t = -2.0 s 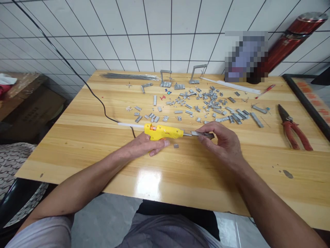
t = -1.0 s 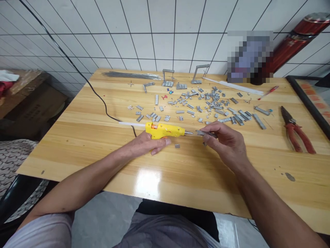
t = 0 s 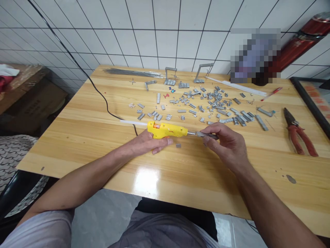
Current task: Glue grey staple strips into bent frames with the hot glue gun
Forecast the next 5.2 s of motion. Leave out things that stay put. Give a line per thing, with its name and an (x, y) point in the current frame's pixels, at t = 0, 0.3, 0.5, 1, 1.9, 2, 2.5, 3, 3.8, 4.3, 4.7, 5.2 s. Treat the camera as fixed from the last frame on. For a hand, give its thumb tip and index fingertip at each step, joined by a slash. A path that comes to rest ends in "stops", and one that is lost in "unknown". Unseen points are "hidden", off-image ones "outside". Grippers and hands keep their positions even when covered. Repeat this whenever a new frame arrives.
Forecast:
yellow hot glue gun: (167, 130) (167, 130) (167, 130) (166, 128) (166, 130) (166, 129) (166, 130) (166, 130) (160, 120) (115, 105) (117, 113) (114, 115)
long bent grey staple strip: (207, 135) (207, 136) (207, 136) (207, 135) (207, 136) (207, 136) (207, 136) (208, 135) (210, 133) (205, 136) (199, 142) (199, 144)
left hand: (174, 141)/(159, 150) (174, 142)/(159, 151) (174, 141)/(159, 151) (173, 140)/(157, 150) (173, 140)/(160, 148) (173, 140)/(162, 147) (173, 140)/(162, 147) (173, 141)/(162, 147) (170, 130)/(160, 137) (111, 113)/(109, 106) (109, 122)/(111, 111) (178, 150)/(177, 141)
right hand: (204, 136)/(202, 135) (203, 137)/(201, 135) (202, 137)/(201, 135) (203, 137)/(202, 135) (203, 136)/(201, 135) (203, 136)/(202, 135) (203, 137)/(202, 136) (204, 136)/(203, 135) (206, 135)/(204, 132) (199, 136)/(198, 136) (193, 142)/(192, 141) (195, 144)/(193, 146)

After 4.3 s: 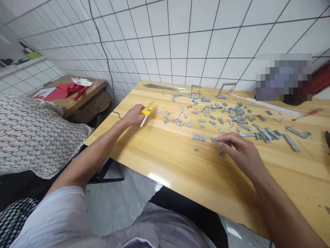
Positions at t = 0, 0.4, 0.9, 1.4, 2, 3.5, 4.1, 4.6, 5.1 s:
yellow hot glue gun: (148, 110) (148, 116) stops
long bent grey staple strip: (222, 143) (216, 148) (216, 151) (211, 152) (209, 155) stops
left hand: (145, 115)/(144, 110) (142, 122)/(144, 114) (196, 152)/(195, 145) (192, 150)/(194, 150) (195, 152)/(195, 152) stops
right hand: (216, 142)/(216, 142) (211, 147)/(209, 147) (212, 149)/(210, 151) (209, 153)/(207, 154) (209, 154)/(204, 155) stops

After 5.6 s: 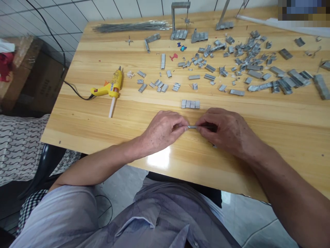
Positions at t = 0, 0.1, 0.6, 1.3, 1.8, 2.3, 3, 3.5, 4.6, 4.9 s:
left hand: (187, 128)/(187, 129) (187, 128)/(187, 129) (189, 132)/(189, 121) (191, 131)/(191, 116) (190, 129)/(192, 122) (192, 125)/(185, 125) (192, 127)/(187, 127) (188, 128)/(190, 122) (190, 130)/(191, 125) (190, 131)/(191, 126)
right hand: (203, 126)/(197, 129) (203, 126)/(198, 129) (204, 124)/(199, 127) (206, 125)/(200, 126) (204, 125)/(199, 126) (199, 124)/(197, 126) (196, 125)/(195, 127) (198, 125)/(197, 125) (200, 127)/(196, 128) (200, 127)/(196, 127)

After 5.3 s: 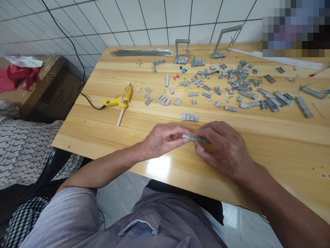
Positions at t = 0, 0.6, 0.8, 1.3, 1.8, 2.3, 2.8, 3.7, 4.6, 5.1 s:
long bent grey staple strip: (199, 139) (199, 139) (199, 140) (200, 136) (202, 137) (202, 136) (200, 121) (193, 127) (192, 122) (198, 122)
short grey staple piece: (186, 136) (186, 136) (184, 136) (182, 135) (184, 132) (186, 130) (188, 128) hidden hidden (189, 135)
left hand: (190, 140)/(191, 136) (190, 141)/(190, 136) (190, 141)/(188, 137) (189, 139)/(186, 135) (189, 140)/(191, 137) (192, 142)/(192, 138) (186, 133)/(184, 131) (182, 134)/(180, 134) (182, 134)/(182, 131) (188, 139)/(186, 137)
right hand: (198, 138)/(194, 138) (198, 138)/(195, 138) (196, 139)/(194, 139) (198, 138)/(198, 135) (199, 137)/(200, 139) (196, 138)/(195, 128) (232, 115)/(235, 97) (223, 112)/(225, 102) (216, 116)/(215, 110) (189, 138)/(192, 134)

